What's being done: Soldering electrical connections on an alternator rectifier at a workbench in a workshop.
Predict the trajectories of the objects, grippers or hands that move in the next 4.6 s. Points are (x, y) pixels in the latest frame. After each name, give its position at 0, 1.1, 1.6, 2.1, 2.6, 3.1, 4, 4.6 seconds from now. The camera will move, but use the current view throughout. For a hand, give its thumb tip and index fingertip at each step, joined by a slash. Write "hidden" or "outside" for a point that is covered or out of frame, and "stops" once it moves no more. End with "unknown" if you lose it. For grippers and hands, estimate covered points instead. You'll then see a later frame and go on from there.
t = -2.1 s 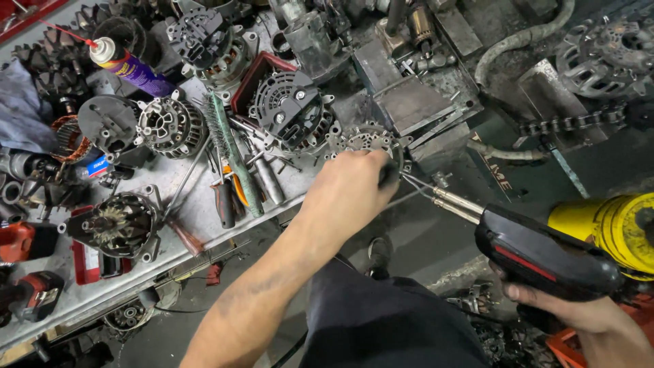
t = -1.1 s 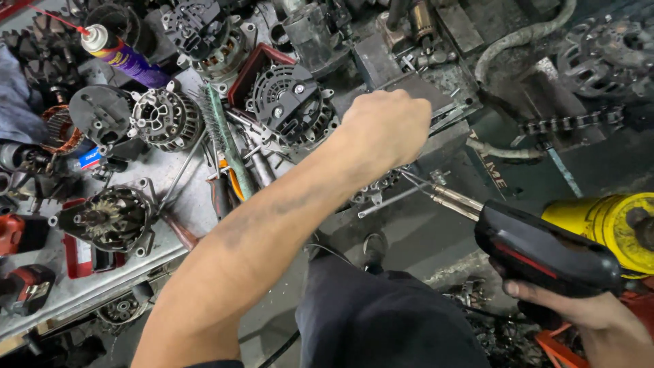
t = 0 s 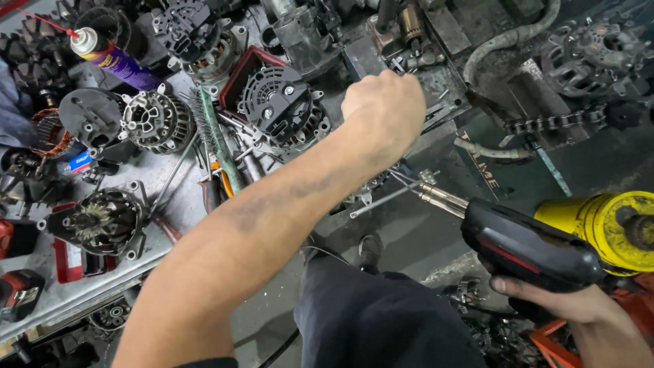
black soldering gun with red label: (517, 243) (515, 240) (517, 236) (515, 235) (517, 240) (517, 238) (521, 229) (524, 225)
left hand: (403, 115)/(401, 110) (402, 175)/(407, 168) (392, 164)/(393, 164) (361, 136)/(355, 144) (401, 159)/(403, 158) (398, 117)/(392, 116) (375, 230)/(356, 209) (382, 236)/(362, 201)
right hand: (497, 283)/(504, 245) (498, 284)/(498, 247) (498, 276)/(496, 245) (497, 274)/(493, 230) (499, 283)/(496, 238) (500, 279)/(495, 232) stops

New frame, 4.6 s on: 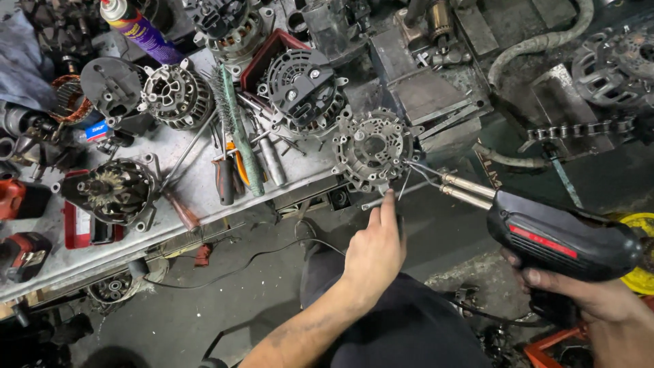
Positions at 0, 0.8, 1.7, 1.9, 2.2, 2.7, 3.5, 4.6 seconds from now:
black soldering gun with red label: (549, 233) (555, 239) (556, 231) (557, 231) (558, 228) (567, 209) (562, 235) (554, 226)
black-handled screwdriver: (396, 206) (386, 213) (390, 207) (390, 206) (400, 199) (394, 205) (386, 207) (369, 203)
left hand: (402, 231)/(385, 194) (393, 228)/(379, 206) (396, 218)/(384, 210) (396, 217)/(384, 211) (404, 224)/(392, 199) (402, 223)/(389, 203) (393, 219)/(381, 210) (379, 217)/(369, 183)
right hand: (525, 279)/(517, 234) (530, 282)/(524, 240) (527, 276)/(521, 230) (528, 276)/(521, 230) (532, 274)/(525, 231) (549, 256)/(531, 209) (539, 275)/(533, 226) (536, 270)/(533, 229)

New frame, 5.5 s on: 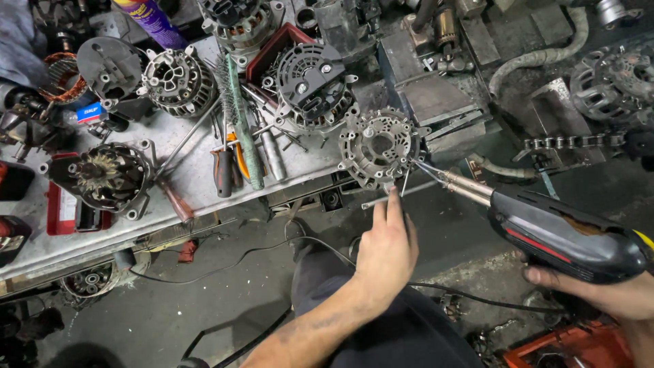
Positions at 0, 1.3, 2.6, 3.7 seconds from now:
left hand: (409, 221)/(389, 190) (420, 203)/(406, 211) (416, 207)/(408, 214) (422, 202)/(417, 210)
right hand: (529, 277)/(528, 245) (542, 265)/(527, 245) (533, 272)/(531, 239) (536, 276)/(531, 234)

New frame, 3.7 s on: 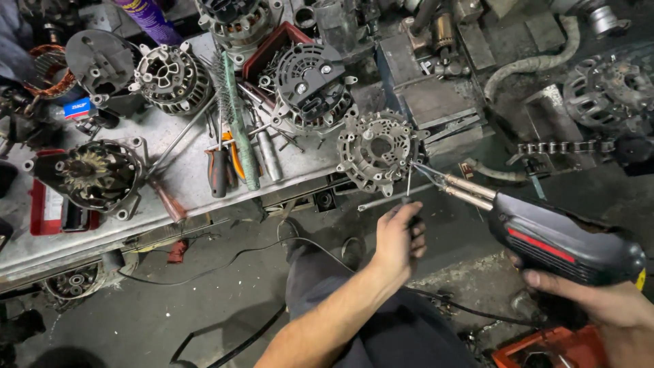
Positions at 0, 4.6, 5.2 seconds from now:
black soldering gun with red label: (550, 238) hidden (542, 251)

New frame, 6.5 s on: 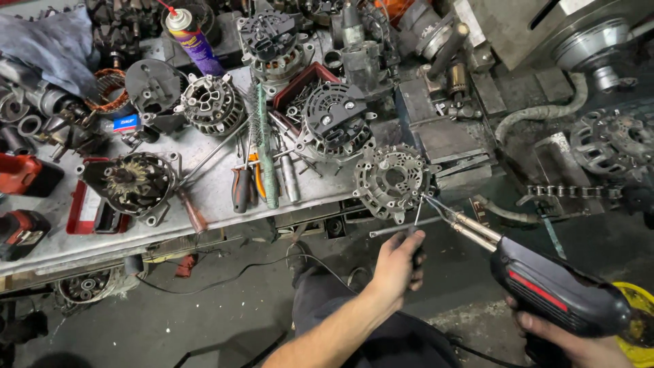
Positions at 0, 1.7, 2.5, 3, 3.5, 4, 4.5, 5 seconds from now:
black soldering gun with red label: (546, 285) (544, 292) hidden hidden (543, 325) (549, 324) (544, 324) (540, 326)
black-handled screwdriver: (413, 230) (410, 230) (403, 239) (395, 195) hidden hidden hidden hidden
left hand: (420, 233)/(419, 238) (420, 233)/(418, 242) (413, 244)/(411, 251) (396, 204)/(397, 184) (399, 193)/(408, 187) (398, 188)/(408, 183) (401, 187)/(407, 184) (409, 184)/(414, 180)
right hand: (621, 322)/(616, 277) (565, 326)/(566, 284) unknown

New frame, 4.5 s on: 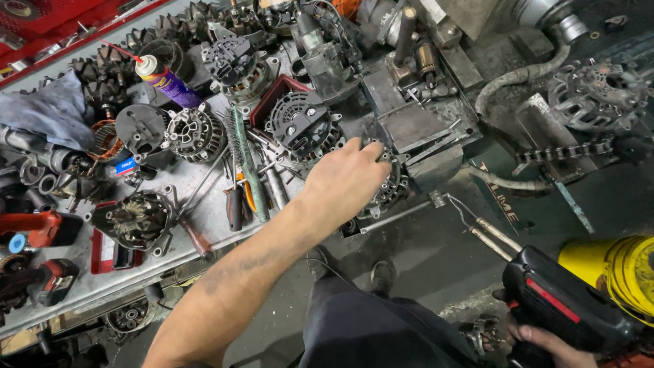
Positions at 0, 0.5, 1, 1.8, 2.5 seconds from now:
black soldering gun with red label: (558, 296) (554, 299) (555, 298) (544, 296) (537, 288)
left hand: (365, 183)/(372, 179) (371, 179)/(377, 174) (382, 180)/(381, 174) (417, 170)/(418, 169) (362, 182)/(363, 176)

